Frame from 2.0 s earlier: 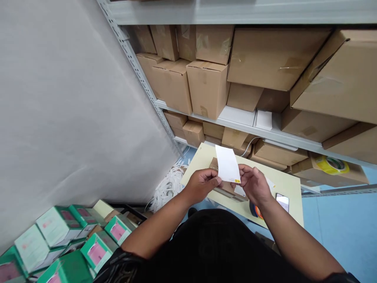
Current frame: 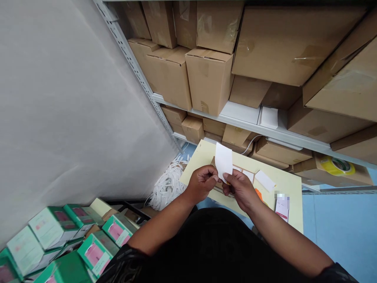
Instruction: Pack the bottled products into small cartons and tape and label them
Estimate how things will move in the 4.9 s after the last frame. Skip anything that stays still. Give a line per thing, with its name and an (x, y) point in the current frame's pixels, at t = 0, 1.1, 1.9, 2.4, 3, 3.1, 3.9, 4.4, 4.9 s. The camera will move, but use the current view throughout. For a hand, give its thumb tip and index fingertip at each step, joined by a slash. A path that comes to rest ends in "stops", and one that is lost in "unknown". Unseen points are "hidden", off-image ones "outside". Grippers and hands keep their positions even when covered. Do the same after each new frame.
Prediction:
white shipping label: (224, 162) (215, 171) (217, 174) (219, 171) (231, 172) (231, 172) (227, 175) (227, 175) (229, 171)
taped brown carton: (236, 179) (236, 179) (236, 179) (236, 179) (236, 179) (236, 179) (236, 179) (241, 182) (244, 177)
left hand: (221, 176)/(216, 180) (197, 177)/(196, 178) (155, 177)/(155, 180) (158, 160)/(159, 162) (217, 169)/(216, 173) (217, 169)/(217, 173) (214, 171)/(211, 172) (212, 172)/(210, 169) (214, 169)/(213, 165)
right hand: (223, 173)/(222, 175) (230, 164)/(230, 168) (222, 169)/(224, 173) (228, 178)/(230, 179) (241, 186)/(240, 183) (241, 186)/(239, 183) (240, 189)/(238, 185) (248, 190)/(247, 187) (253, 188)/(250, 180)

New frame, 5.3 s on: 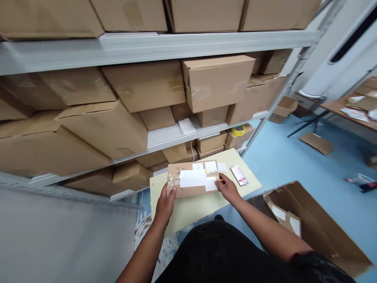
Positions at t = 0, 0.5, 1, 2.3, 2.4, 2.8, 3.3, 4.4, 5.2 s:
white shipping label: (193, 178) (242, 175) (317, 187) (322, 189) (322, 189) hidden hidden hidden hidden
taped brown carton: (194, 179) (241, 177) (315, 188) (320, 189) (320, 189) hidden hidden hidden hidden
left hand: (174, 187)/(172, 180) (227, 175)/(224, 168) (308, 178)/(299, 171) (284, 166)/(280, 168) (276, 166)/(272, 168) (241, 192)/(237, 195) (210, 219)/(210, 222) (239, 255)/(235, 254) unknown
right hand: (217, 181)/(215, 175) (271, 190)/(267, 183) (360, 212)/(348, 205) (320, 194)/(315, 193) (307, 189)/(302, 189) (265, 184)/(260, 181) (246, 176)/(240, 168) (243, 191)/(236, 189) outside

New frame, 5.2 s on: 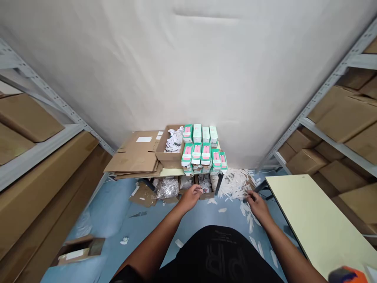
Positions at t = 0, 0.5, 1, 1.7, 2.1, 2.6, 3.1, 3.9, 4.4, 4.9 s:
small green and white product box: (197, 133) (197, 133) (197, 133) (199, 135) (202, 133) (219, 143) (277, 174) (316, 212) stops
left hand: (203, 190)/(203, 189) (184, 168)/(184, 166) (193, 137)/(191, 136) (193, 129)/(193, 129) (194, 126)/(193, 127) (212, 134)/(214, 134) (280, 168)/(277, 162) (296, 178)/(293, 180) (321, 194)/(331, 195) (324, 200)/(331, 201)
right hand: (247, 195)/(245, 192) (219, 165)/(218, 164) (204, 137)/(204, 139) (197, 131)/(198, 135) (195, 131)/(198, 133) (223, 134)/(217, 138) (287, 165)/(285, 166) (313, 205)/(327, 209) (323, 217)/(330, 213) (324, 209)/(343, 211)

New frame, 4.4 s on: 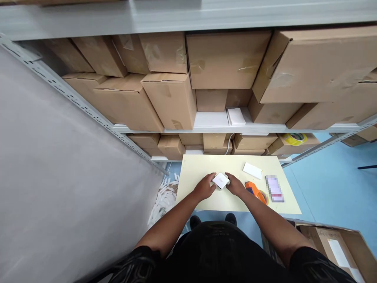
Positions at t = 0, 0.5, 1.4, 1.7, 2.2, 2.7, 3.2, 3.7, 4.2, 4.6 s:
white bottle: hidden hidden hidden hidden hidden hidden (222, 180) (225, 177) (224, 171) (214, 166)
left hand: (215, 186)/(216, 174) (219, 185)/(219, 177) (220, 184)/(221, 178) (222, 168)/(220, 168) (221, 176)/(220, 170) (218, 177)/(218, 169) (215, 181)/(219, 179) (227, 184)/(221, 174) (226, 177)/(221, 168) (202, 164)/(198, 161)
right hand: (228, 186)/(224, 175) (225, 188)/(226, 171) (224, 184)/(226, 168) (224, 179)/(225, 170) (226, 172)/(225, 173) (221, 174)/(225, 172) (225, 175)/(227, 168) (228, 186)/(224, 172) stops

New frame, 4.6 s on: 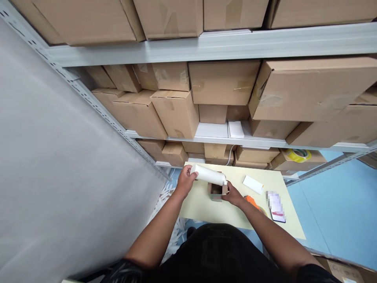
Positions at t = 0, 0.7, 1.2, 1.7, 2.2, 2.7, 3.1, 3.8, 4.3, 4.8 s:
white bottle: (209, 175) (224, 178) (235, 182) (243, 187) (236, 193) (213, 205) (205, 208) (218, 203) (226, 200) (226, 212)
left hand: (197, 172)/(194, 169) (207, 181)/(218, 186) (223, 187)/(229, 186) (233, 194)/(235, 187) (228, 202)/(234, 197) (202, 211)/(214, 207) (197, 217)/(206, 207) (217, 219)/(217, 199) (230, 220)/(224, 198) (216, 216)/(232, 214)
right hand: (221, 197)/(222, 181) (228, 179)/(227, 169) (243, 171)/(233, 167) (250, 177)/(238, 173) (241, 185)/(233, 178) (218, 193)/(215, 185) (210, 199)/(209, 190) (219, 196)/(223, 183) (228, 194)/(232, 183) (240, 196)/(233, 178)

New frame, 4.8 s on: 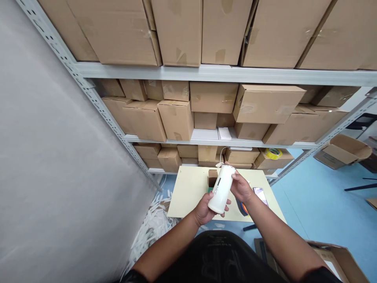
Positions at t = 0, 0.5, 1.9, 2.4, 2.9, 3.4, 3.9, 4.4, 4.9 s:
small green and white product box: (212, 181) (213, 184) (213, 191) (216, 187) (215, 187) (216, 187) (216, 187) (215, 189) (201, 176)
white bottle: (221, 189) (229, 190) (215, 183) (216, 185) hidden hidden hidden hidden hidden
left hand: (214, 193)/(226, 194) (211, 189)/(213, 191) (208, 183)/(209, 184) (209, 186)/(210, 183) (210, 178)/(210, 174) (212, 191)/(215, 188) (213, 193)/(216, 190) (217, 201)/(211, 190) (199, 185)/(198, 177)
right hand: (231, 174)/(225, 164) (236, 180)/(234, 173) (219, 189)/(213, 179) (225, 195)/(221, 187) (219, 189)/(217, 186) (220, 190)/(220, 184) (220, 191)/(218, 189) unknown

